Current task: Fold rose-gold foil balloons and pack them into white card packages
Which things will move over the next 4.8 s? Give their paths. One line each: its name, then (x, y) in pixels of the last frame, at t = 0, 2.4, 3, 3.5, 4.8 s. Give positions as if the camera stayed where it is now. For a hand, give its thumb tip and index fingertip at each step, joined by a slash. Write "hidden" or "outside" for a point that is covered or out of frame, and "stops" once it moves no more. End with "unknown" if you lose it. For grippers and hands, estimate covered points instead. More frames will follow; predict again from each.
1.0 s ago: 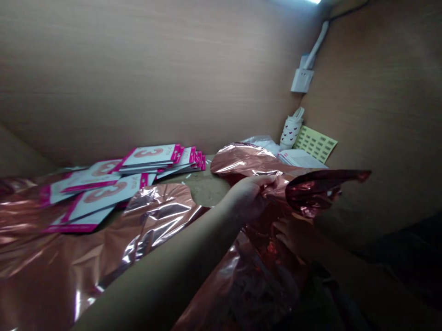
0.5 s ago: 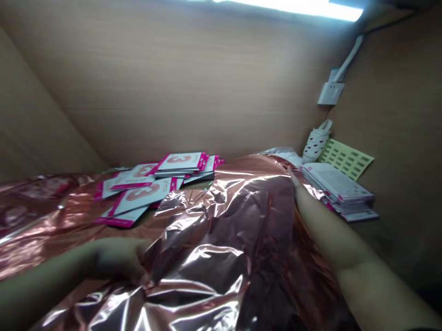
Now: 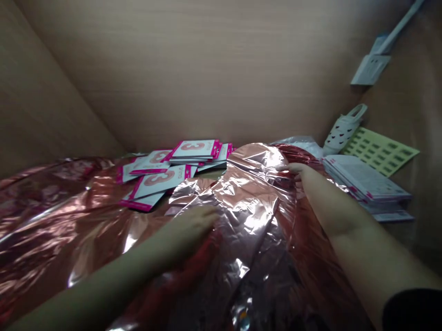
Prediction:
rose-gold foil number balloon: (256, 230) (289, 232) (292, 228) (282, 243) (259, 267)
left hand: (206, 226)/(220, 219) (298, 260)/(309, 252) (310, 256)/(312, 238) (259, 261)/(271, 252) (205, 278)/(212, 273)

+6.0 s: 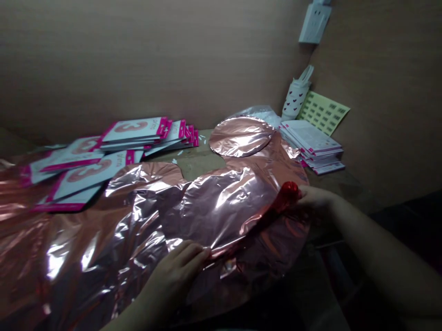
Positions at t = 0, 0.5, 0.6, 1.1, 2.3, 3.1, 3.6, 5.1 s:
rose-gold foil number balloon: (238, 216) (231, 217) (231, 215) (232, 213) (239, 223) (217, 235) (202, 229) (207, 238)
left hand: (202, 260)/(213, 254) (186, 282)/(194, 277) (180, 289)/(185, 285) (251, 255)/(260, 225) (237, 248)/(252, 243) unknown
right hand: (289, 209)/(287, 211) (273, 196)/(281, 205) (274, 196)/(282, 204) (276, 196)/(286, 206) (283, 218)/(268, 206) (253, 186)/(259, 191) (248, 184)/(251, 190) (238, 192)/(228, 172)

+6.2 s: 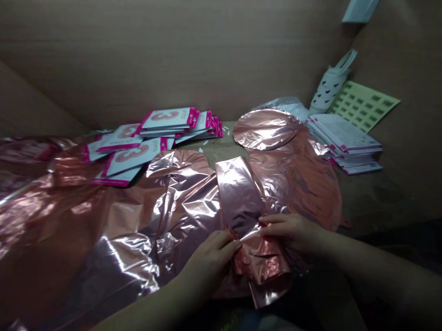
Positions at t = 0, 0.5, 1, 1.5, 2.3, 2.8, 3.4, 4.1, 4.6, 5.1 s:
rose-gold foil number balloon: (247, 225) (245, 211) (250, 226) (251, 235) (245, 221) (244, 209) (238, 212) (244, 204) (251, 196) (289, 184)
white card package: (343, 132) (343, 132) (343, 132) (343, 132) (343, 132) (343, 132) (343, 132) (345, 128) (259, 227) (244, 228)
left hand: (239, 259)/(242, 250) (238, 223)/(238, 239) (242, 279)/(269, 266) (244, 274)/(263, 249) (227, 211)/(223, 217) (251, 234)/(240, 198) (224, 214)/(229, 217) unknown
right hand: (272, 240)/(259, 238) (265, 211)/(268, 225) (269, 226)/(282, 241) (295, 252)/(273, 224) (257, 201)/(263, 212) (259, 192)/(257, 182) (240, 212)/(248, 184) (328, 157)/(326, 157) (263, 188)/(249, 181) (289, 182)/(288, 176)

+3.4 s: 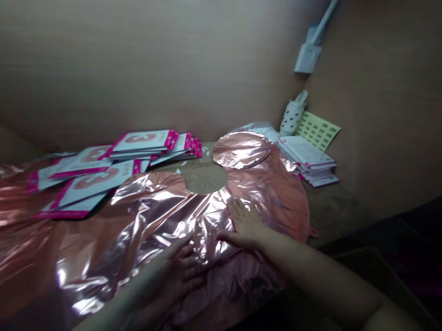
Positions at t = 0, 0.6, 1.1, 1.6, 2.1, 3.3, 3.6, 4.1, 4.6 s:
rose-gold foil number balloon: (215, 234) (221, 226) (226, 217) (265, 201) (263, 199) (232, 213) (228, 237) (231, 232) hidden
white card package: (307, 151) (305, 149) (231, 249) (218, 251) (221, 261) (217, 295) (212, 330) (229, 322) hidden
right hand: (218, 235)/(227, 203) (296, 174)/(295, 174) (236, 208)/(226, 202) (265, 199)/(264, 193) (262, 198)/(263, 191) (230, 200)/(230, 198) (228, 225)/(225, 222) (229, 229)/(227, 227) (232, 259)/(226, 261)

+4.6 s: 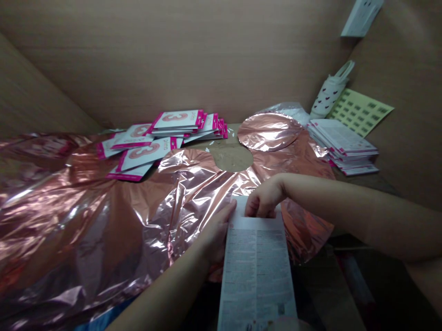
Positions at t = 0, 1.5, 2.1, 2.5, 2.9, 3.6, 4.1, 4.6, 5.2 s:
white card package: hidden (261, 235) (266, 242) (264, 218) (220, 200) (226, 199) (226, 203) (226, 205) (215, 207)
right hand: (261, 225)/(254, 227) (298, 215)/(292, 221) (282, 199)/(283, 204) (291, 255)/(274, 202) (253, 214)/(238, 206) (251, 225)/(258, 231) (248, 237)/(243, 225) (251, 239)/(233, 219) (233, 235)/(226, 234)

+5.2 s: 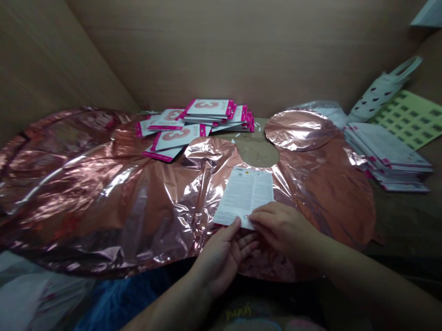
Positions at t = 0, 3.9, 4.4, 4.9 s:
white card package: (245, 198) (210, 104) stops
rose-gold foil number balloon: (197, 200) (285, 205) (266, 203) (277, 202)
left hand: (243, 218)/(248, 217) (225, 237)/(225, 195) unknown
right hand: (258, 228)/(251, 226) (355, 184)/(356, 175) (205, 120)/(217, 131) (276, 130)/(275, 129)

